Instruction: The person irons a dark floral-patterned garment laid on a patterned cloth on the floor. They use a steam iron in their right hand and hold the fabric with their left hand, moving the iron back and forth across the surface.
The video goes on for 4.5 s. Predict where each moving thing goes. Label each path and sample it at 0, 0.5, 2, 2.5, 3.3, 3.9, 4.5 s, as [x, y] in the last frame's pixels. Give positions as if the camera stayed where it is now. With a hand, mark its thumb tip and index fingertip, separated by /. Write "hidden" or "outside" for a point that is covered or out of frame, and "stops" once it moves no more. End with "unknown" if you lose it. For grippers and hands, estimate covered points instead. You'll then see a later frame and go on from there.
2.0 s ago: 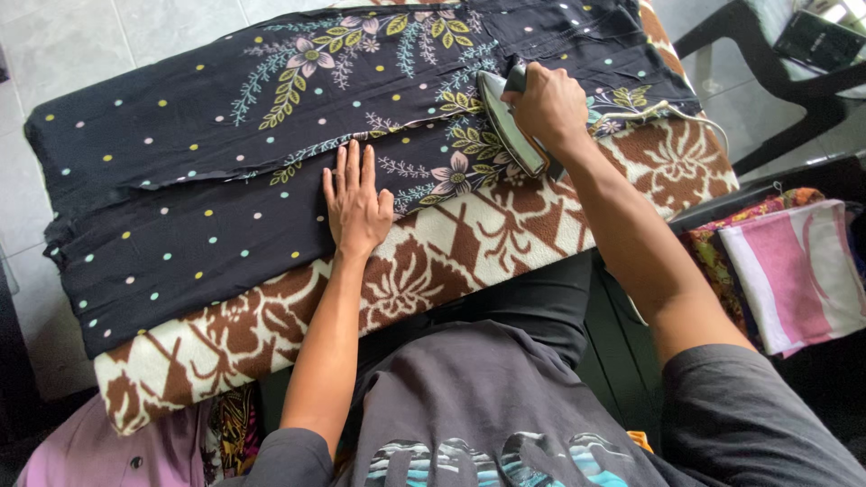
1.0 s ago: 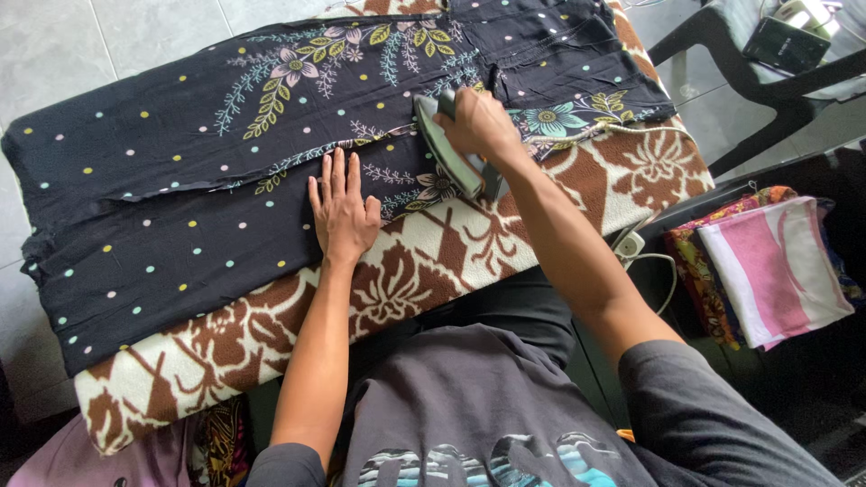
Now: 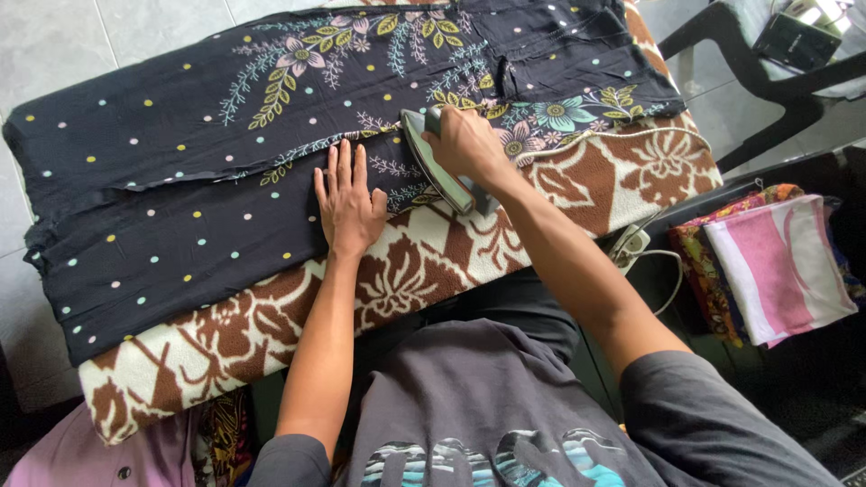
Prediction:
corded steam iron: [444, 161] [449, 122] [486, 118] [489, 155] [495, 164] [531, 101] [538, 100]
left hand: [377, 193]/[354, 145] [378, 194]/[356, 144] [379, 188]/[357, 139] [379, 190]/[356, 142] [379, 194]/[356, 144] [376, 193]/[356, 144] [410, 176]/[400, 137]
right hand: [430, 132]/[449, 137] [434, 86]/[455, 83] [479, 85]/[499, 82] [481, 126]/[500, 125] [488, 135]/[502, 126] [524, 65]/[551, 59] [534, 68]/[558, 66]

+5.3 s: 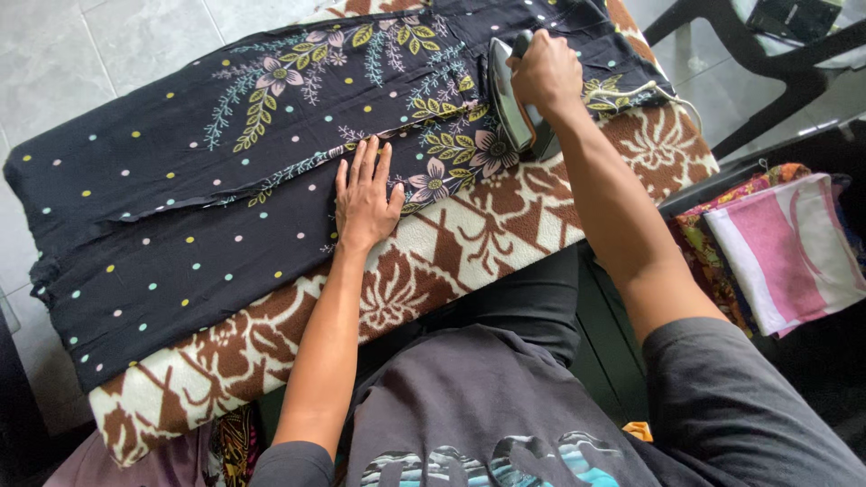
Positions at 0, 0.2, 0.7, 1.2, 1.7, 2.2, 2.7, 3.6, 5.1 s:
corded steam iron: [520, 96] [525, 105] [539, 111] [538, 125] [513, 86] [523, 135] [517, 113] [558, 103] [580, 78]
right hand: [510, 64]/[531, 64] [516, 75]/[540, 77] [537, 78]/[559, 78] [529, 93]/[556, 89] [504, 52]/[526, 45] [517, 108]/[540, 107] [511, 85]/[531, 83] [549, 74]/[574, 62] [573, 47]/[599, 42]

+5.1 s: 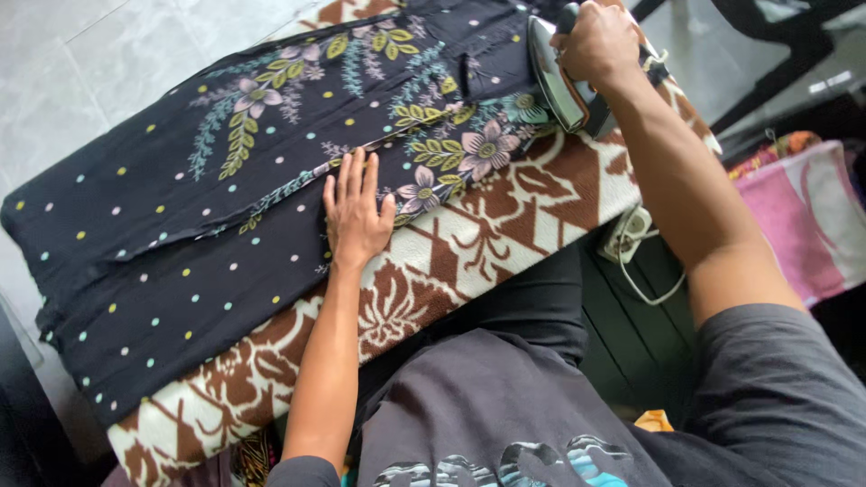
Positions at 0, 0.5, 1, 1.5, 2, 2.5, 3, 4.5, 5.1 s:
corded steam iron: [566, 74] [562, 58] [586, 58] [619, 72] [640, 75] [674, 125] [423, 161] [436, 137] [467, 128]
left hand: [389, 197]/[370, 154] [387, 198]/[367, 154] [386, 201]/[368, 156] [387, 199]/[368, 155] [387, 199]/[369, 153] [392, 200]/[374, 155] [375, 211]/[348, 168] [372, 216]/[339, 169] [371, 218]/[337, 170]
right hand: [556, 43]/[583, 35] [551, 23]/[577, 16] [579, 27]/[607, 18] [613, 43]/[644, 32] [640, 37]/[670, 34] [674, 94]/[700, 90] [404, 132]/[418, 129] [420, 108]/[439, 98] [456, 98]/[479, 95]

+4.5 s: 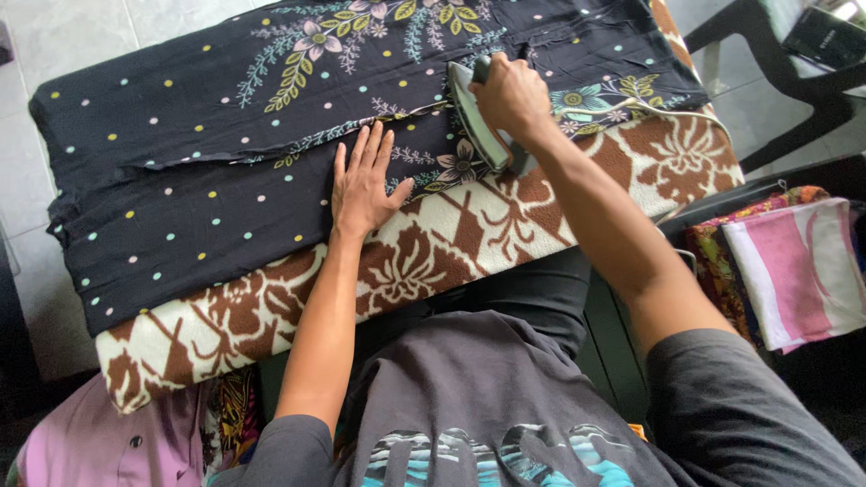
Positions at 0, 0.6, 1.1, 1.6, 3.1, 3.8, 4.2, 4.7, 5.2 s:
corded steam iron: [486, 116] [517, 114] [497, 147] [478, 142] [428, 154] [412, 148] [423, 191] [395, 158] [378, 145]
left hand: [411, 182]/[388, 129] [411, 183]/[386, 130] [410, 184]/[384, 129] [410, 183]/[384, 131] [406, 193]/[365, 133] [396, 195]/[365, 133] [326, 196]/[305, 152] [321, 183]/[303, 140] [321, 178]/[295, 137]
right hand: [477, 84]/[497, 79] [513, 82]/[535, 84] [490, 114]/[509, 116] [471, 111]/[489, 115] [407, 122]/[431, 114] [390, 120]/[417, 109] [405, 177]/[427, 158] [377, 149]/[393, 125] [362, 140]/[379, 116]

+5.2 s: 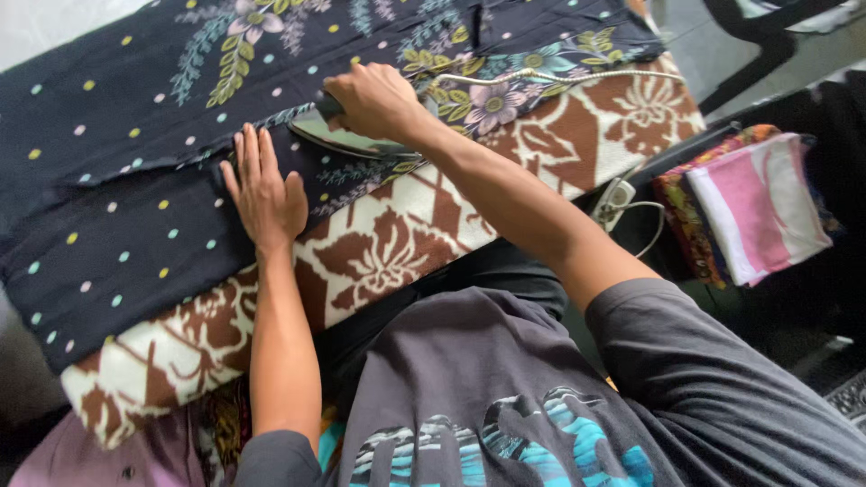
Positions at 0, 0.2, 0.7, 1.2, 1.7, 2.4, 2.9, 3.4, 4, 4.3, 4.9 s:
corded steam iron: [349, 130] [337, 135] [398, 166] [396, 169] [327, 176] [325, 151] [386, 124] [343, 125] [326, 140] [343, 161] [315, 165]
left hand: [293, 170]/[259, 130] [285, 177]/[258, 137] [278, 187]/[244, 149] [270, 188]/[244, 154] [229, 198]/[218, 157] [253, 193]/[236, 160] [262, 194]/[232, 158] [260, 195]/[228, 157] stops
right hand: [331, 126]/[346, 99] [319, 134]/[324, 105] [386, 167]/[388, 151] [379, 165]/[378, 155] [304, 175]/[314, 156] [306, 140]/[317, 124] [373, 114]/[378, 94] [320, 121]/[332, 99] [301, 130]/[317, 115] [321, 158]/[328, 142] [283, 162]/[305, 137]

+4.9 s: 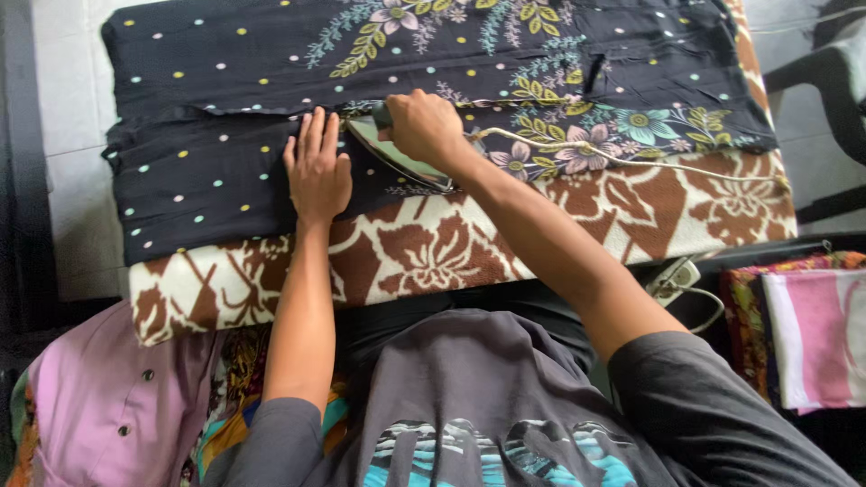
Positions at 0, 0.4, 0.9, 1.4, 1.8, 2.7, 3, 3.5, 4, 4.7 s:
corded steam iron: [402, 146] [430, 189] [416, 180] [520, 159] [425, 188] [470, 160] [432, 147] [452, 151] [439, 170] [419, 178]
left hand: [340, 153]/[332, 115] [341, 154]/[331, 117] [337, 152]/[329, 121] [338, 148]/[331, 120] [341, 151]/[333, 118] [360, 148]/[336, 115] [358, 152]/[336, 113] [361, 151]/[336, 113] [352, 152]/[338, 114] [326, 156]/[312, 130]
right hand: [375, 134]/[402, 119] [414, 192]/[421, 167] [400, 178]/[409, 157] [510, 154]/[512, 144] [404, 188]/[413, 170] [454, 155]/[472, 139] [417, 138]/[428, 125] [439, 137]/[446, 130] [423, 163]/[435, 146] [405, 175]/[420, 154]

